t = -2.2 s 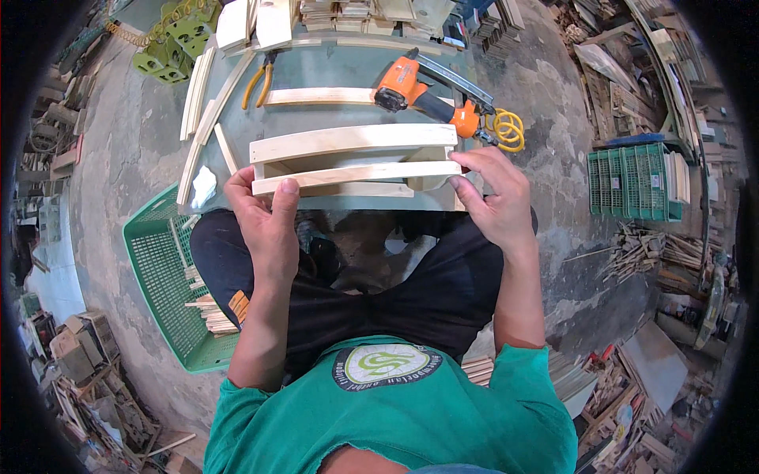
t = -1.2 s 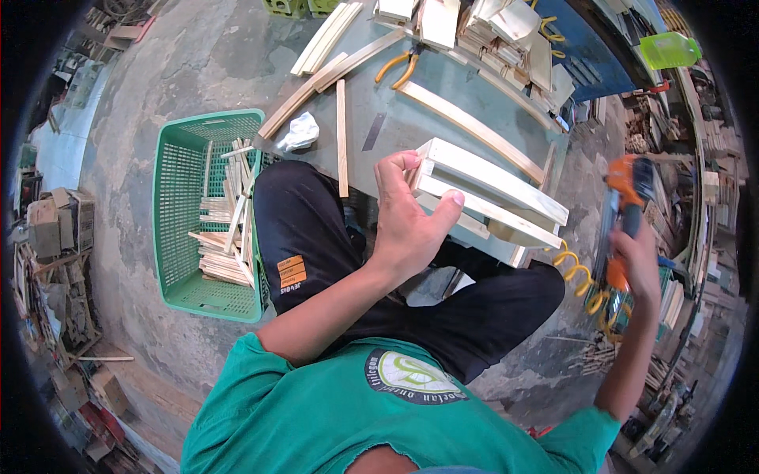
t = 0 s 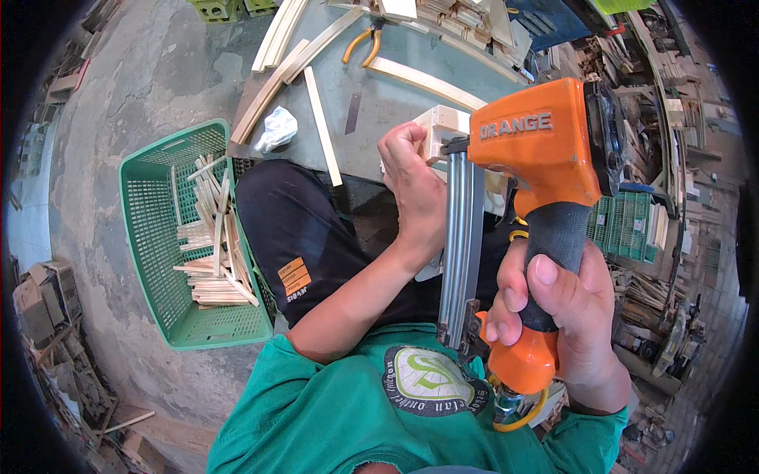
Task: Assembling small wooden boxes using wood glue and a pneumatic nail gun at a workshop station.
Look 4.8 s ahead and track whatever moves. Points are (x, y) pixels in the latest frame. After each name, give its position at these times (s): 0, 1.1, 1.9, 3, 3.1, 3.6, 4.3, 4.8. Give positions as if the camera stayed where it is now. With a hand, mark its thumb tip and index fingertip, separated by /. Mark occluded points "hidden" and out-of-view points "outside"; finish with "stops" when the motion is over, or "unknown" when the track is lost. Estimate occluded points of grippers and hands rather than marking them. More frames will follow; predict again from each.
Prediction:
wooden box frame: (451, 133) (471, 149) (477, 94) (473, 122) (483, 125) stops
orange pneumatic nail gun: (540, 213) (613, 143) (521, 107) (507, 89) stops
small white glue bag: (276, 128) (276, 128) hidden (274, 117) (348, 132) (500, 164) (490, 122) (490, 127)
left hand: (471, 159)/(421, 134) (451, 153)/(408, 129) (489, 132)/(519, 80) (289, 126)/(273, 124) (354, 163)/(339, 161) (336, 191)/(333, 188) (290, 184)/(286, 188) (290, 185)/(286, 187)
right hand: (535, 259)/(523, 274) (594, 159)/(603, 125) (552, 116)/(544, 102) (530, 122)/(543, 89) (496, 180)/(506, 128) (494, 142)/(487, 137) (471, 113)/(471, 109) (470, 119)/(469, 114)

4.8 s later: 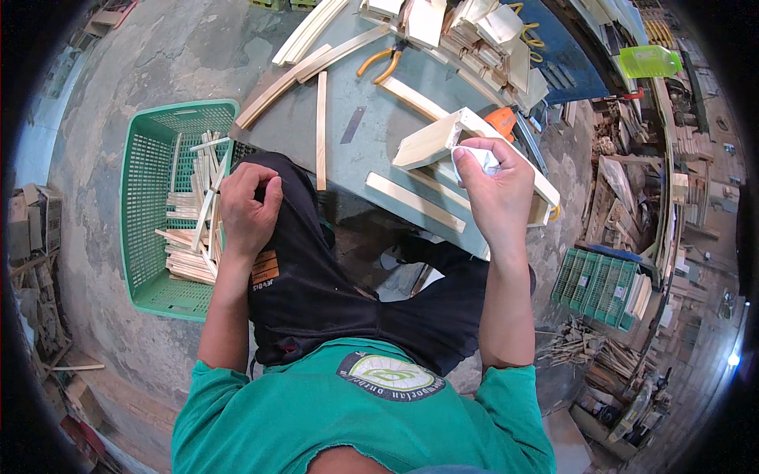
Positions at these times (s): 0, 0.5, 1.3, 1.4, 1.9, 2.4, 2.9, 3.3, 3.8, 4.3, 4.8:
small white glue bag: (477, 164) (571, 236) (555, 234) (555, 234) (553, 234) (424, 236) (331, 135) (330, 128) stops
thin wooden slat: (321, 130) (321, 130) (321, 130) (321, 130) (321, 130) (321, 130) (266, 118) (356, 170) (519, 184) (506, 177) (497, 175)
left hand: (278, 178)/(273, 179) (274, 176)/(270, 177) (274, 174)/(269, 177) (273, 175)/(269, 177) (273, 175)/(268, 176) (304, 152)/(292, 149) (282, 123)/(267, 138) (327, 117)/(285, 94) (461, 128)/(458, 115) (454, 121)/(443, 120) (441, 123)/(432, 130)
right hand: (459, 152)/(460, 148) (566, 220)/(567, 220) (549, 223)/(547, 222) (549, 223)/(547, 223) (547, 224)/(546, 224) (437, 242)/(438, 212) (335, 171)/(351, 134) (408, 240)/(403, 218) (560, 225)/(559, 214) (543, 214)/(547, 207) (547, 214)/(550, 208)

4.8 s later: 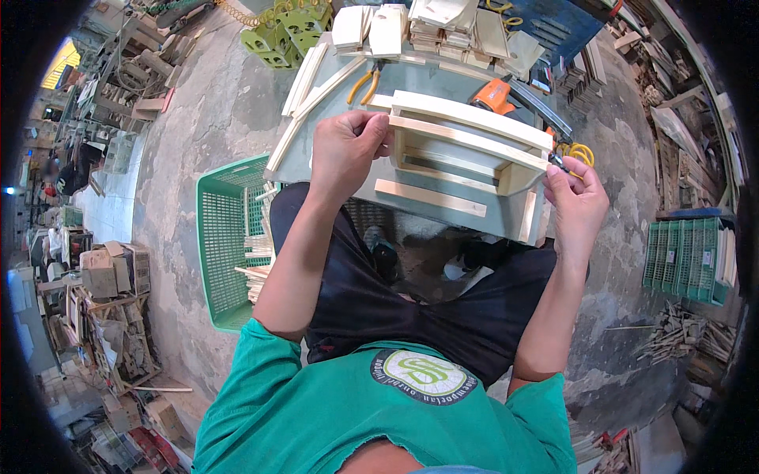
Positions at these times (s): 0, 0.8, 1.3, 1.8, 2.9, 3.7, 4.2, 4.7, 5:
thin wooden slat: (468, 140) (469, 141) (470, 141) (469, 141) (475, 147) (484, 148) (478, 146) (475, 145) (470, 144)
left hand: (385, 114)/(390, 123) (388, 117)/(383, 132) (385, 116)/(382, 128) (385, 114)/(378, 128) (520, 176)/(536, 160) (520, 174)/(525, 168) stops
right hand: (553, 165)/(561, 159) (550, 167)/(554, 161) (542, 176)/(547, 171) (544, 174)/(548, 168) (529, 188)/(534, 173) (523, 196)/(533, 174) (523, 194)/(535, 171) (538, 186)/(550, 165) (540, 182)/(545, 170)

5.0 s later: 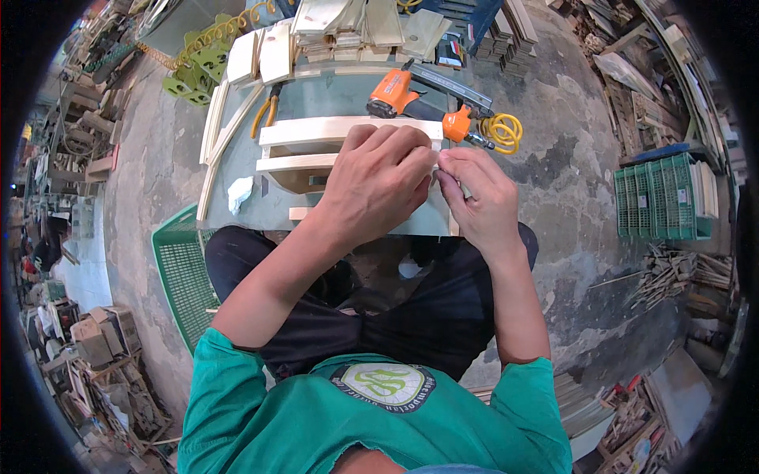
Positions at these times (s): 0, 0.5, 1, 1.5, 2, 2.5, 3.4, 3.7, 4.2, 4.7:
orange pneumatic nail gun: (425, 102) (425, 102) (425, 102) (425, 102) (425, 102) (421, 100) (527, 179) (498, 194) (489, 188) (506, 178)
left hand: (414, 178)/(420, 166) (391, 167)/(386, 158) (391, 168)/(384, 157) (389, 165)/(383, 160) (388, 166)/(384, 162) (387, 166)/(386, 157) (390, 175)/(386, 165) stops
right hand: (443, 176)/(443, 162) (446, 173)/(445, 160) (446, 173)/(446, 162) (456, 179)/(461, 154) (461, 169)/(467, 144) (418, 122)/(419, 84) (541, 205)/(538, 241) (496, 226)/(500, 256) (480, 213)/(489, 239) (481, 202)/(494, 214)

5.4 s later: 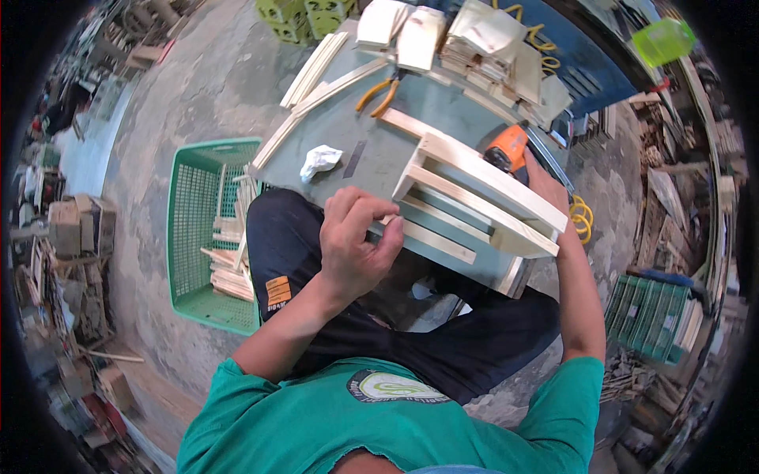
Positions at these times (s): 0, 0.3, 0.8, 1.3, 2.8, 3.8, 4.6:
wooden box frame: (484, 196) (484, 196) (465, 178) (481, 191) (477, 185) (480, 186) (482, 196)
thin wooden slat: (484, 209) (484, 209) (458, 190) (472, 201) stops
left hand: (400, 222)/(395, 212) (420, 199)/(408, 173) (424, 192)/(415, 177) (427, 194)/(413, 172) (419, 193)/(410, 176) (417, 194)/(414, 180) (413, 186)/(406, 183)
right hand: (519, 183)/(528, 152) (567, 155)/(569, 141) (452, 208)/(452, 185) (478, 232)/(471, 202) (425, 190)/(432, 177) (426, 188)/(433, 178) (492, 243)/(495, 222)

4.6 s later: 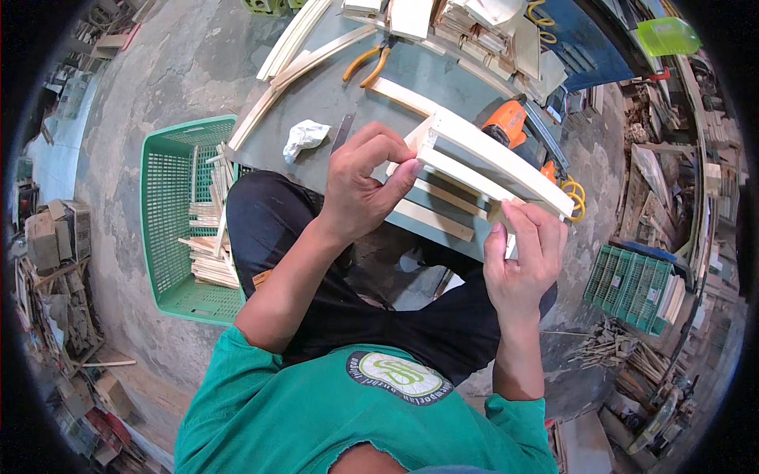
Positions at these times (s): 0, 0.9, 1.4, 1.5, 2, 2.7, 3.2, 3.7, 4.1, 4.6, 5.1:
wooden box frame: (486, 175) (486, 176) (488, 174) (488, 174) (489, 175) (491, 176) (495, 175) (495, 176) (495, 179) (458, 152) (456, 146)
orange pneumatic nail gun: (524, 137) (524, 137) (524, 137) (524, 137) (524, 137) (524, 137) (524, 137) (530, 137) (648, 255) (513, 245) (480, 230)
thin wooden slat: (486, 187) (487, 187) (488, 186) (488, 186) (489, 186) (490, 189) (493, 192) (495, 193) (496, 191) (448, 157) (453, 159)
left hand: (418, 167)/(410, 163) (415, 165)/(423, 145) (418, 164)/(424, 146) (418, 163)/(423, 145) (413, 163)/(423, 145) (458, 180)/(420, 134) (454, 163)/(415, 131) (454, 166)/(418, 133) (462, 168)/(420, 132) (468, 164)/(425, 128) (467, 165)/(428, 130)
right hand: (500, 226)/(506, 206) (501, 226)/(506, 205) (501, 226)/(506, 205) (502, 226)/(506, 205) (501, 225)/(506, 204) (502, 225)/(506, 206) (559, 154)/(564, 139) (534, 167)/(539, 125) (644, 262)/(639, 263) (506, 263)/(481, 318) (491, 224)/(460, 303)

